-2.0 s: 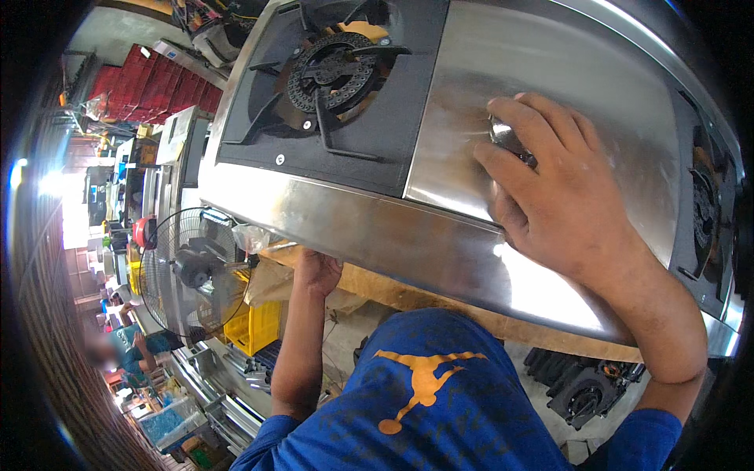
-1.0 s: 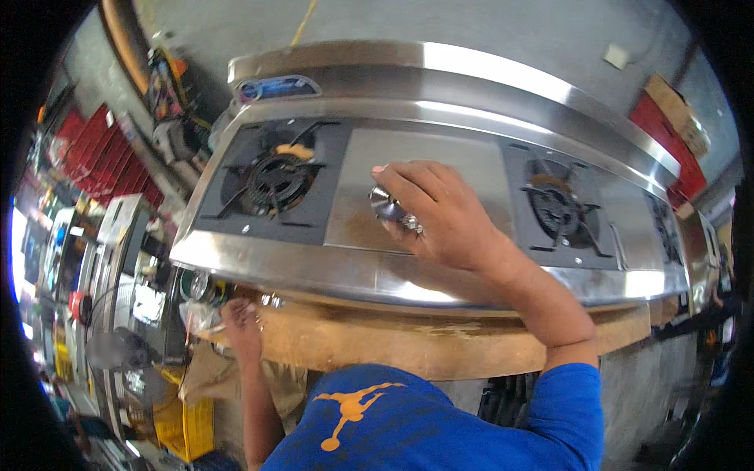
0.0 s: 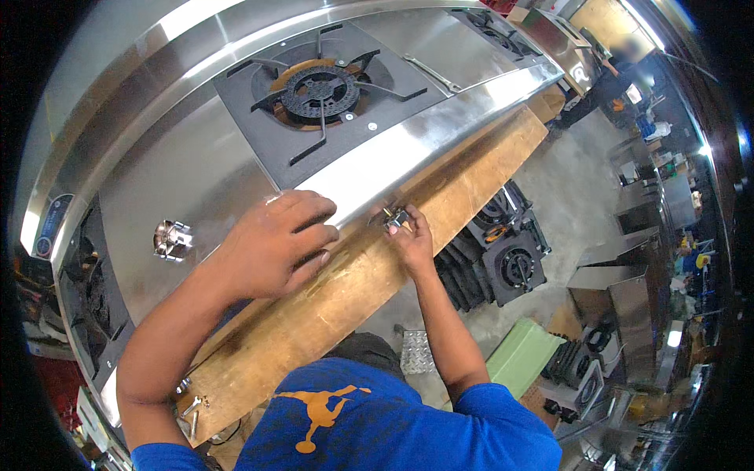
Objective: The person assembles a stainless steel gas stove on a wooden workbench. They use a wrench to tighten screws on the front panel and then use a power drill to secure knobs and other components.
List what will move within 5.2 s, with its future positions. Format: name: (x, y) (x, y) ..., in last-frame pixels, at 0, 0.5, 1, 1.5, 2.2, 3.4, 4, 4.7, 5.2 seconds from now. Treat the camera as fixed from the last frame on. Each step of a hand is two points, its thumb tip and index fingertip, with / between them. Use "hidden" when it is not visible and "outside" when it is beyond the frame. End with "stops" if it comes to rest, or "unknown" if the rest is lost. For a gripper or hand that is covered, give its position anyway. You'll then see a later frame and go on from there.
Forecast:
chrome stove knob: (172, 240) (172, 240) (172, 240) (172, 240) (172, 240) (172, 240) (172, 240) (163, 213) (565, 142)
left hand: (320, 257)/(328, 235) (305, 238)/(312, 220) (310, 236)/(318, 215) (321, 233)/(326, 210) (327, 226)/(333, 207) (335, 218)/(346, 194) (267, 362)/(276, 331) (317, 346)/(327, 303) (560, 120)/(560, 102)
right hand: (390, 228)/(406, 207) (381, 224)/(398, 206) (387, 224)/(397, 207) (386, 221)/(395, 207) (389, 214)/(396, 201) (387, 206)/(397, 195) (275, 286)/(283, 231) (152, 333)/(136, 256) (590, 144)/(592, 137)

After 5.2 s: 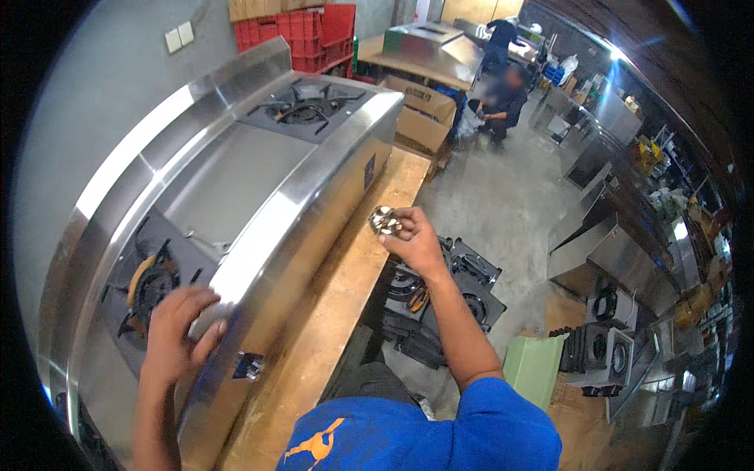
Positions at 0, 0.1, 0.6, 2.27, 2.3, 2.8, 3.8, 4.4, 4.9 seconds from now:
chrome stove knob: (384, 221) (399, 204) (386, 170) (386, 172) (386, 172) (383, 169) (345, 193) stops
left hand: (218, 325)/(211, 300) (274, 230)/(270, 209) (357, 117)/(353, 106) (341, 123)/(337, 117) (341, 123)/(337, 118) (340, 123)/(336, 118) (359, 336)/(345, 317) unknown
right hand: (377, 236)/(390, 213) (396, 207)/(406, 192) (381, 160)/(387, 150) (372, 156)/(375, 157) (372, 156)/(375, 157) (370, 155)/(374, 157) (397, 234)/(402, 227) (303, 455)/(298, 442) outside

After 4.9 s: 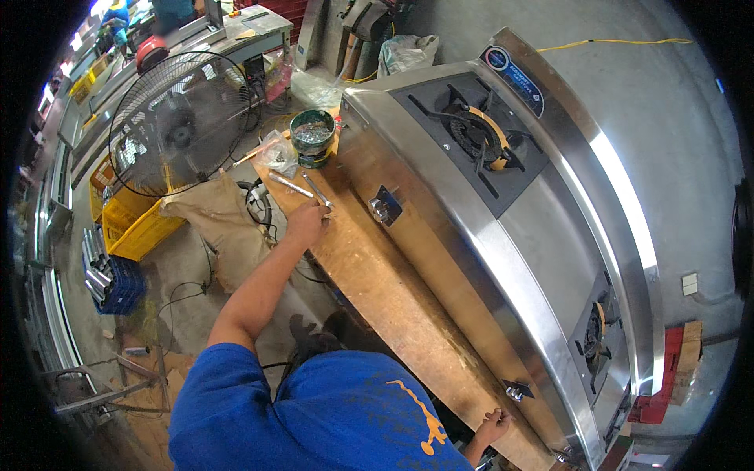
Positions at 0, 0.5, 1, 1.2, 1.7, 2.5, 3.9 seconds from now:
left hand: (326, 222)/(326, 212) (337, 209)/(333, 208) (493, 367)/(492, 364) (532, 396)/(527, 392) (569, 445)/(565, 445) (536, 403)/(532, 400) (338, 358)/(339, 357)
right hand: (497, 410)/(499, 408) (497, 406)/(499, 404) (517, 382)/(517, 372) (541, 402)/(540, 394) (568, 455)/(569, 451) (549, 446)/(550, 442) (469, 406)/(472, 401)

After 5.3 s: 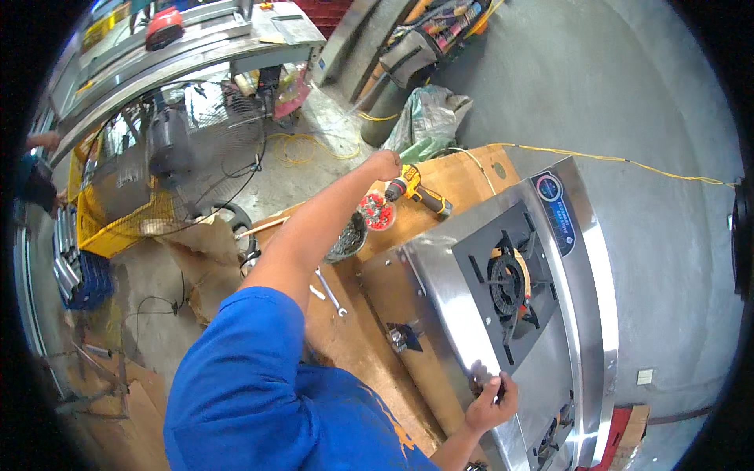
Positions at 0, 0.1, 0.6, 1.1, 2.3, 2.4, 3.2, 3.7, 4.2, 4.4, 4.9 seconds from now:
yellow and black cordless drill: (415, 188) (415, 188) (415, 188) (422, 182) (443, 157) (443, 156) (464, 100) (414, 86) (398, 75) (392, 64) (407, 275)
left hand: (399, 176)/(397, 169) (406, 173)/(403, 168) (415, 184)/(412, 177) (423, 178)/(423, 177) (435, 161)/(437, 159) (435, 162)/(437, 159) (457, 110)/(458, 103) (409, 88)/(405, 87) (393, 69)/(393, 73) (385, 62)/(388, 67) (362, 288)/(378, 269)
right hand: (495, 382)/(498, 379) (497, 371)/(501, 370) (508, 350)/(511, 353) (508, 349)/(510, 351) (510, 350)/(513, 353) (510, 350)/(512, 352) (406, 167)/(405, 170) (394, 159)/(388, 155) (386, 186)/(387, 185) (384, 171)/(386, 170) (490, 330)/(404, 280)

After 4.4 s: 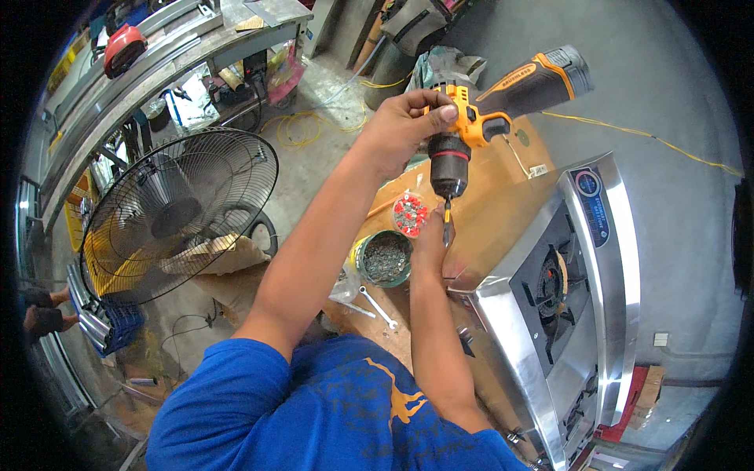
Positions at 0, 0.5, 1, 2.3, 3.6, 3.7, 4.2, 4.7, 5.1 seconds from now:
yellow and black cordless drill: (468, 118) (520, 435) outside outside (420, 401) stops
left hand: (454, 111)/(451, 107) (493, 456)/(503, 441) outside/(517, 470) (482, 447)/(480, 447) (465, 361)/(462, 362) (465, 357)/(461, 359) (477, 348)/(469, 349) (471, 344)/(464, 348) (472, 342)/(468, 346)
right hand: (436, 209)/(435, 202) (557, 431)/(504, 407) outside outside (427, 409)/(449, 392) stops

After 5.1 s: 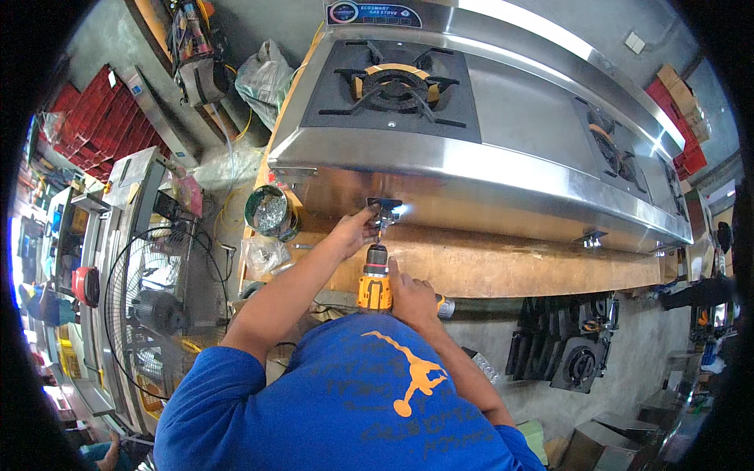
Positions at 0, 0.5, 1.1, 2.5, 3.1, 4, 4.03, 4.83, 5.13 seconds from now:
yellow and black cordless drill: (376, 290) (369, 304) (381, 316) (490, 353) (525, 369) (588, 324) (592, 320) (614, 298) (613, 294)
left hand: (373, 207)/(382, 213) (341, 259)/(332, 256) (332, 262)/(329, 262) (404, 302)/(399, 297) (508, 295)/(508, 289) (600, 268)/(596, 263) (603, 266)/(598, 260) (609, 250)/(605, 247) (610, 250)/(604, 243)
right hand: (395, 293)/(395, 260) (393, 308)/(388, 275) (384, 329)/(403, 292) (493, 368)/(496, 329) (524, 381)/(528, 336) (587, 332)/(604, 305) (592, 327)/(607, 302) (615, 296)/(621, 278) (614, 292)/(618, 274)

